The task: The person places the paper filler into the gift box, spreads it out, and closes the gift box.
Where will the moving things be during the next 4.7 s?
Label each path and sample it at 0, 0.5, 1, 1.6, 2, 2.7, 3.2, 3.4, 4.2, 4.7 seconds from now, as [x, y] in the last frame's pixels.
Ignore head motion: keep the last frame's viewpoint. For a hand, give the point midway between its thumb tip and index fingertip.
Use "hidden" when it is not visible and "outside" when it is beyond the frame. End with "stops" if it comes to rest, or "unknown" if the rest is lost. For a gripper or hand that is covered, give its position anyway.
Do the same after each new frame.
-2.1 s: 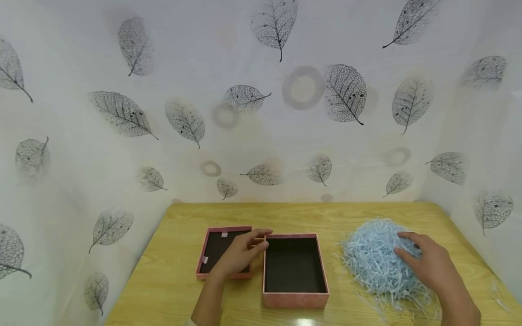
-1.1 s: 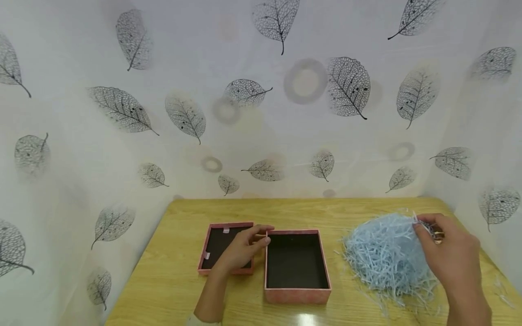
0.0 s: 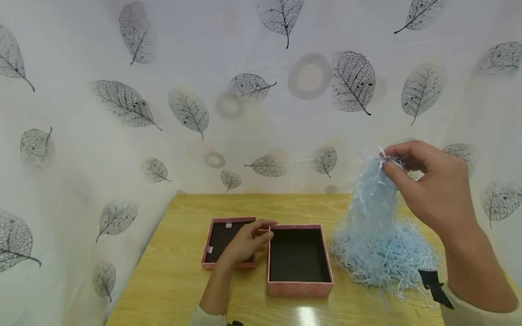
clump of light blue shredded paper: [374, 197] [348, 187] [307, 209] [294, 256] [292, 259] [283, 258] [291, 265] [290, 264] [295, 260] [295, 260]
right hand: [386, 159] [355, 148] [312, 171] [292, 237] [294, 241] [277, 269] [283, 250] [282, 256] [288, 242] [365, 219]

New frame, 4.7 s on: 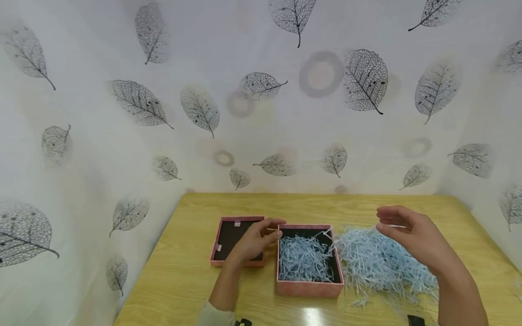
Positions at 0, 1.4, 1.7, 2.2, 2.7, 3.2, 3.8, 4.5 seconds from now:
clump of light blue shredded paper: hidden [365, 243] [374, 233] [380, 226] [377, 189] [340, 185] [304, 241] [301, 257]
right hand: [376, 220] [365, 234] [382, 219] [389, 211] [387, 182] [351, 174] [311, 227] [303, 260]

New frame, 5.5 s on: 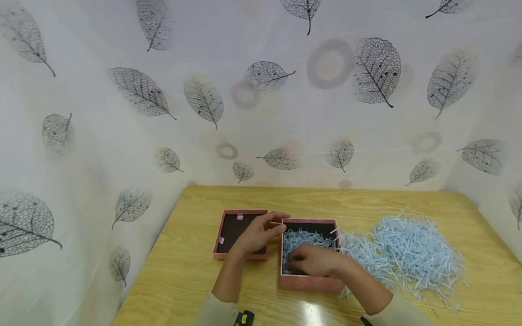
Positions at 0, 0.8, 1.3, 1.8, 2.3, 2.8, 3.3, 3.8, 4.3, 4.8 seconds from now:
clump of light blue shredded paper: hidden hidden hidden hidden hidden [425, 243] [434, 236] [437, 231] [439, 207] [405, 172]
right hand: [286, 270] [292, 245] [302, 236] [391, 214] [425, 232] [437, 228] [449, 212] [462, 203] [469, 167] [422, 135]

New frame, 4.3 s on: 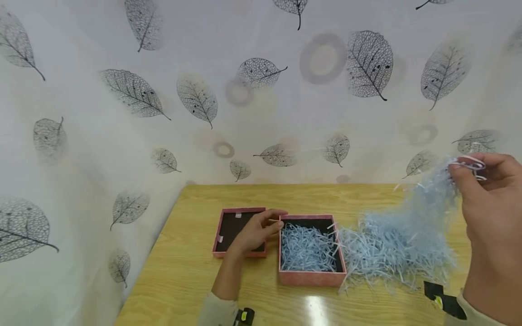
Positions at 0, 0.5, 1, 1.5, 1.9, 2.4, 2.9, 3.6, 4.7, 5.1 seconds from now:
clump of light blue shredded paper: [432, 199] [396, 166] [332, 196] [330, 240] [322, 251] [319, 251] [307, 250] [309, 253] hidden hidden
right hand: [462, 159] [412, 128] [342, 162] [328, 220] [321, 241] [332, 229] [299, 255] [298, 244] [302, 223] [391, 205]

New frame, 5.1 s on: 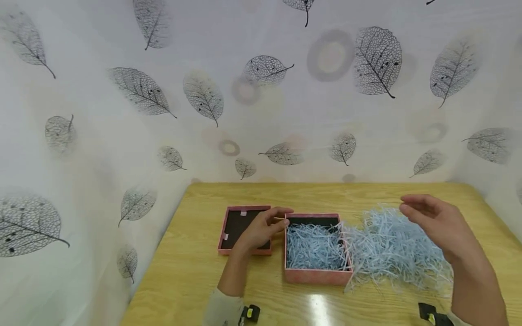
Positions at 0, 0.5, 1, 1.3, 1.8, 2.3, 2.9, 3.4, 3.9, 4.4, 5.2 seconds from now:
clump of light blue shredded paper: hidden hidden [396, 233] [399, 229] [412, 223] [414, 220] [398, 199] [346, 209] [317, 239] [311, 243] [308, 247]
right hand: [398, 204] [405, 209] [393, 219] [407, 210] [425, 199] [433, 189] [416, 163] [354, 170] [317, 206] [309, 227] [294, 238]

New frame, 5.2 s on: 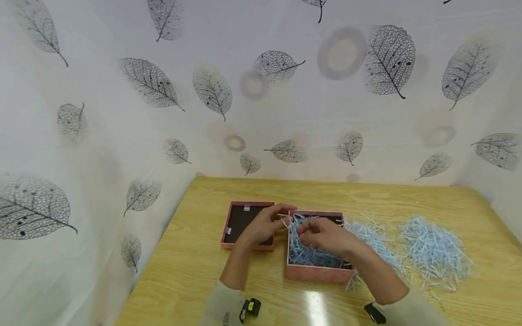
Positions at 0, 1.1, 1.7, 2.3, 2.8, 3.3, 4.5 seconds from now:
right hand: [298, 236] [295, 227] [295, 236] [300, 238] [300, 235] [301, 220] [384, 210]

